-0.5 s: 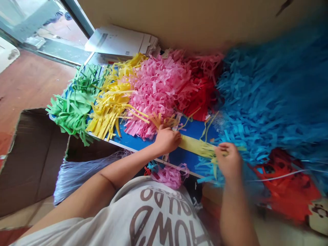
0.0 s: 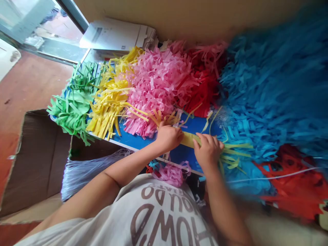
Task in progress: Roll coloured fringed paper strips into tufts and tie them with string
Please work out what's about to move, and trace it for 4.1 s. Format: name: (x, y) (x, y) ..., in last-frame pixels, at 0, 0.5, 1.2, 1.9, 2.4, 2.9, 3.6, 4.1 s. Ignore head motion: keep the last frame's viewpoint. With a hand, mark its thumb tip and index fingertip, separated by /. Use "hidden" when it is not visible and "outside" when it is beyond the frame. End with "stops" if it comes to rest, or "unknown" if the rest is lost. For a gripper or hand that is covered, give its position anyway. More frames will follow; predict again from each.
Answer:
left hand: (182, 134)/(177, 136) (181, 134)/(177, 135) (180, 139)/(182, 138) (179, 132)/(176, 134) (177, 130)/(173, 132) (182, 138)/(181, 136) (180, 132)/(178, 132) (177, 131)/(174, 131)
right hand: (195, 138)/(196, 134) (192, 144)/(189, 137) (194, 148)/(191, 139) (200, 139)/(201, 144) (200, 139)/(203, 144) (192, 139)/(193, 142) (198, 137)/(197, 139) (200, 137)/(201, 140)

